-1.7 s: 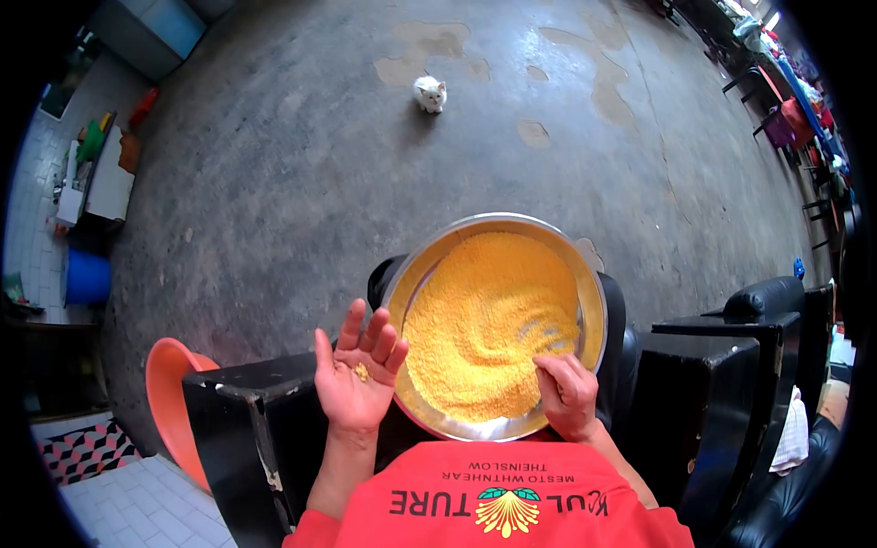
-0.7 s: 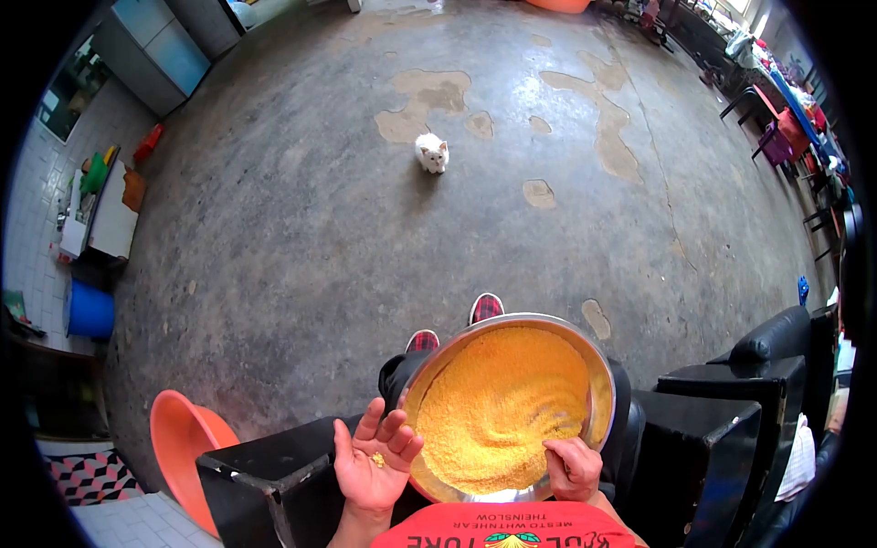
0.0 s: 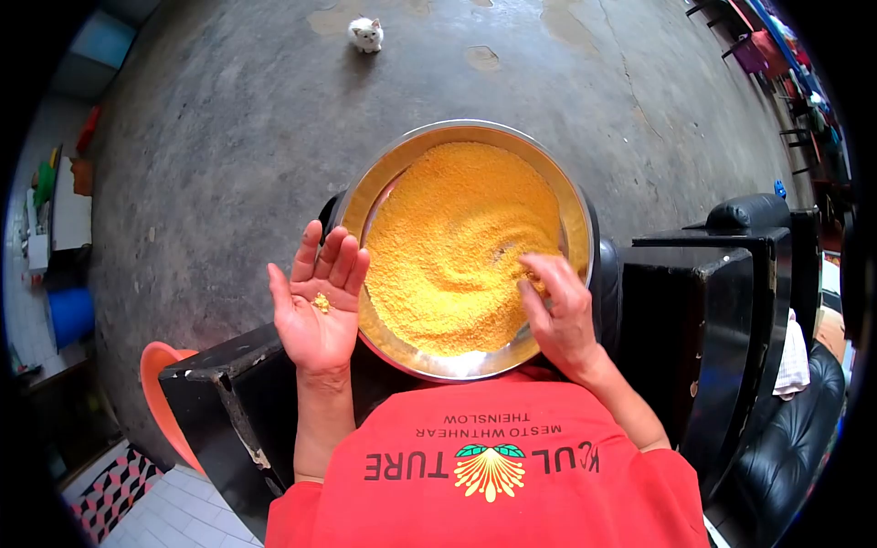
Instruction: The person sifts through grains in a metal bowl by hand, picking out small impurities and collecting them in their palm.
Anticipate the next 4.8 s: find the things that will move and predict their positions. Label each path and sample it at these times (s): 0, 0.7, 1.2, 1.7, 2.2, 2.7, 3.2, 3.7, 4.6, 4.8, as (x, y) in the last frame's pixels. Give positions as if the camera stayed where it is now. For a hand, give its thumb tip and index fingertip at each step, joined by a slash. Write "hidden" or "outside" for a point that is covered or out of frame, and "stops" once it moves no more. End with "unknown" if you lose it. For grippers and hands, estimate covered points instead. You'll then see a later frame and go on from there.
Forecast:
small pile of yellow grain impurities: (321, 303) (304, 309) (309, 330) (304, 322) (306, 322) (306, 319) (306, 319) (306, 322) (308, 323) (307, 332)
left hand: (267, 265)/(313, 223) (258, 273)/(294, 236) (259, 294)/(293, 257) (256, 286)/(290, 251) (258, 287)/(291, 250) (264, 284)/(295, 246) (261, 284)/(295, 248) (261, 285)/(296, 249) (264, 288)/(297, 251) (263, 296)/(295, 258)
right hand: (527, 285)/(527, 263) (546, 286)/(534, 273) (539, 244)/(530, 221) (541, 293)/(530, 280) (505, 229)/(491, 199) (496, 232)/(476, 209) (474, 226)/(449, 212) (448, 318)/(445, 313) (559, 304)/(584, 264) (564, 276)/(580, 231)

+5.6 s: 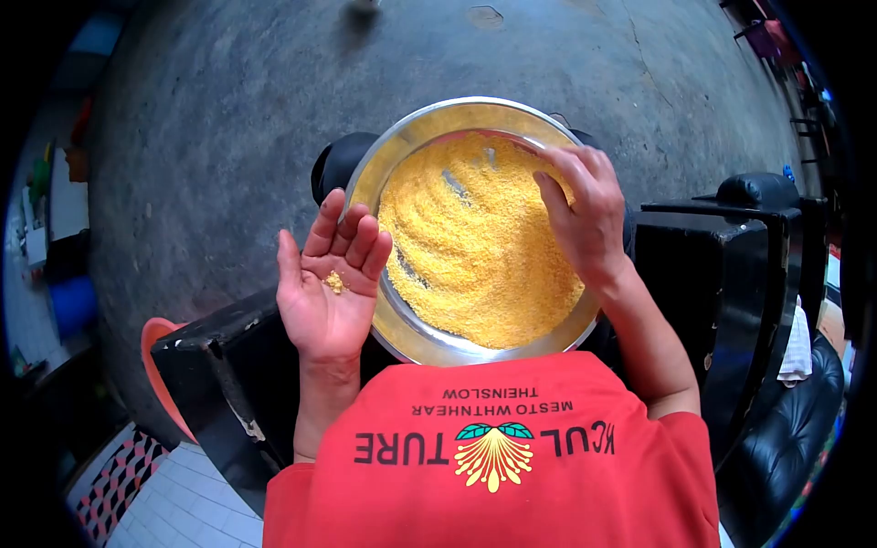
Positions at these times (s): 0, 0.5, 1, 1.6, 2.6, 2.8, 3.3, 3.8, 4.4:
small pile of yellow grain impurities: (334, 281) (334, 283) (334, 285) (340, 285) (305, 284) stops
right hand: (545, 172)/(547, 154) (497, 222)/(497, 217) (484, 266)/(482, 258) (476, 262)/(473, 257) (448, 239)/(428, 211) (456, 203)/(438, 170) (492, 233)/(470, 221) (417, 224)/(392, 187) (392, 178)/(395, 175)

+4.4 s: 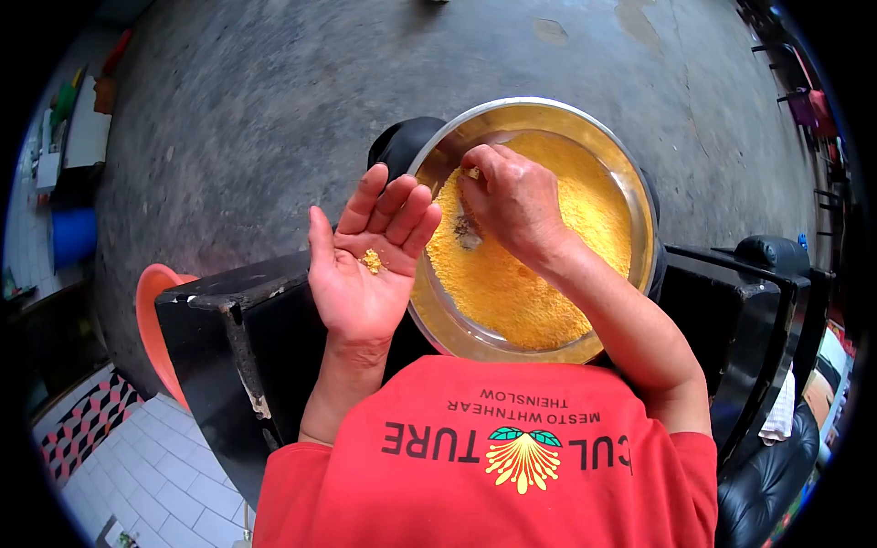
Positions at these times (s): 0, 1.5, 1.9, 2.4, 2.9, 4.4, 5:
small pile of yellow grain impurities: (371, 260) (484, 277) (485, 279) (406, 269) (370, 256) hidden (374, 258)
left hand: (306, 209)/(375, 165) (444, 201)/(527, 190) (443, 201)/(532, 191) (334, 202)/(422, 163) (304, 204)/(373, 160) unknown
right hand: (472, 172)/(474, 170) (536, 278)/(525, 281) (523, 285)/(518, 280) (541, 288)/(532, 279) (536, 274)/(522, 240) (513, 294)/(488, 263) (532, 235)/(518, 202)

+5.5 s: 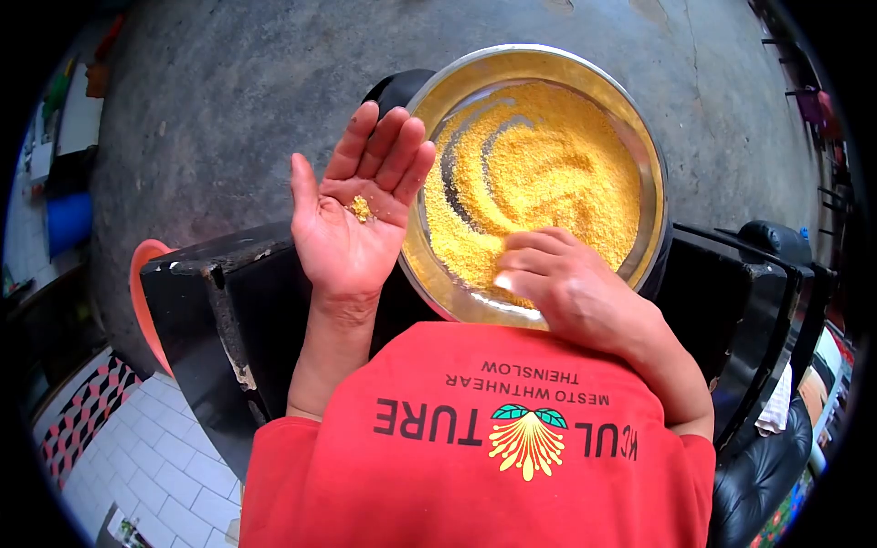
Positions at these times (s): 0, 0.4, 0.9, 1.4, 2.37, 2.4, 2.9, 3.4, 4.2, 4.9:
small pile of yellow grain impurities: (362, 211) (363, 212) (363, 209) (360, 209) (364, 210) (363, 211) (361, 209) (432, 225) (367, 205) (364, 209)
right hand: (522, 305)/(518, 289) (489, 253)/(469, 239) (476, 272)/(460, 255) (472, 261)/(449, 238) (523, 145)/(513, 125) (512, 133)/(503, 115) (509, 99)/(516, 99) (565, 198)/(573, 199) (551, 221)/(529, 190) (482, 187)/(456, 157)

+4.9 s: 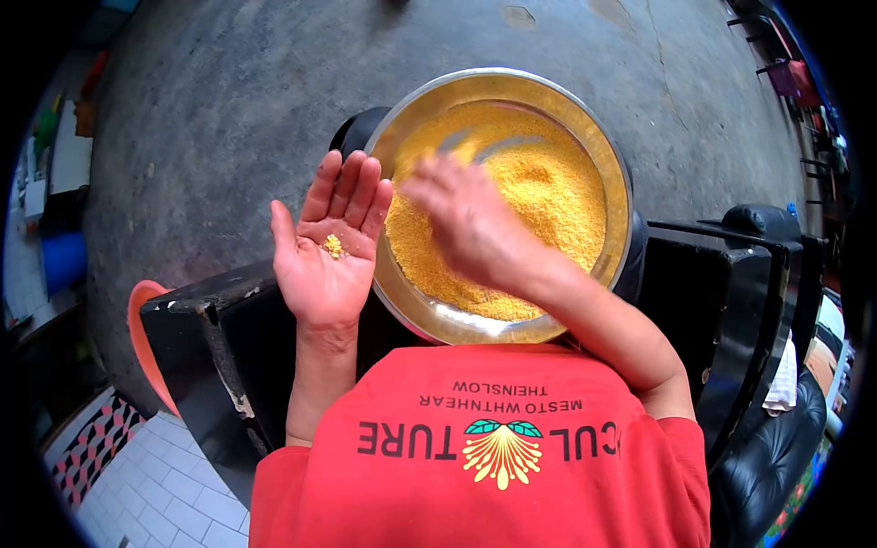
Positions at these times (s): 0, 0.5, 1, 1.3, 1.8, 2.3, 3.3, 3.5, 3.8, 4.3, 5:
small pile of yellow grain impurities: (333, 245) (335, 248) (335, 247) (333, 245) (406, 253) (310, 257) (322, 266) (307, 276) (318, 272) (325, 266) (338, 268)
left hand: (274, 200)/(332, 152) (276, 202)/(337, 156) (275, 200)/(337, 154) (275, 198)/(337, 151) (338, 187)/(429, 156) (252, 213)/(295, 160) (264, 220)/(313, 170) (248, 233)/(294, 185) (255, 225)/(307, 177) (272, 219)/(321, 172) (279, 217)/(339, 176)
right hand: (443, 214)/(416, 189) (550, 244)/(540, 222) (473, 163)/(473, 156) (473, 158)/(473, 154) (443, 248)/(437, 228) (480, 157)/(466, 126) (442, 268)/(413, 250) (519, 176)/(502, 145) (457, 185)/(436, 156) (554, 232)/(543, 199) (486, 243)/(462, 222)

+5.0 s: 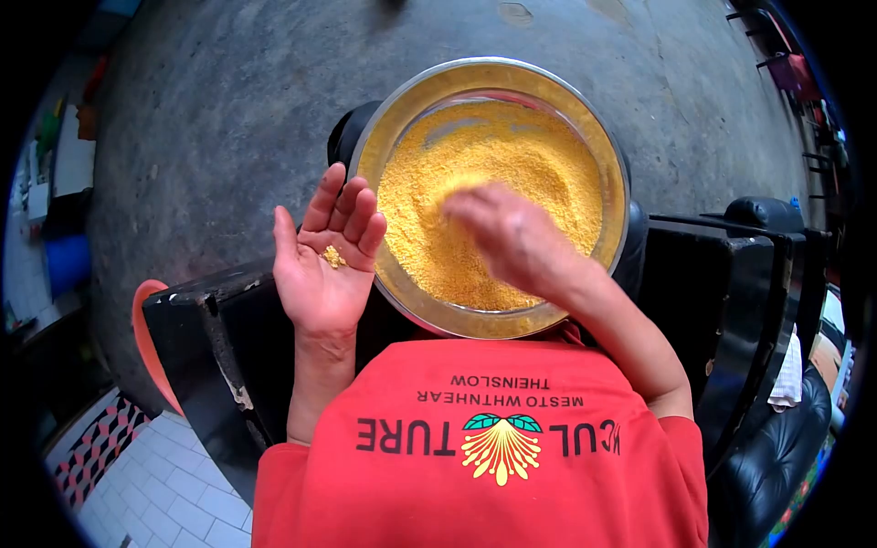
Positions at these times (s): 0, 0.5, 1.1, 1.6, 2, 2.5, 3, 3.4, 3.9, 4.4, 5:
right hand: (481, 232)/(456, 210) (467, 228)/(445, 207) (476, 305)/(454, 283) (453, 234)/(427, 193) (412, 263)/(375, 226) (489, 138)/(483, 100) (488, 296)/(464, 282) (456, 235)/(431, 201) (497, 127)/(495, 90) (512, 201)/(494, 170) (477, 322)/(446, 299)

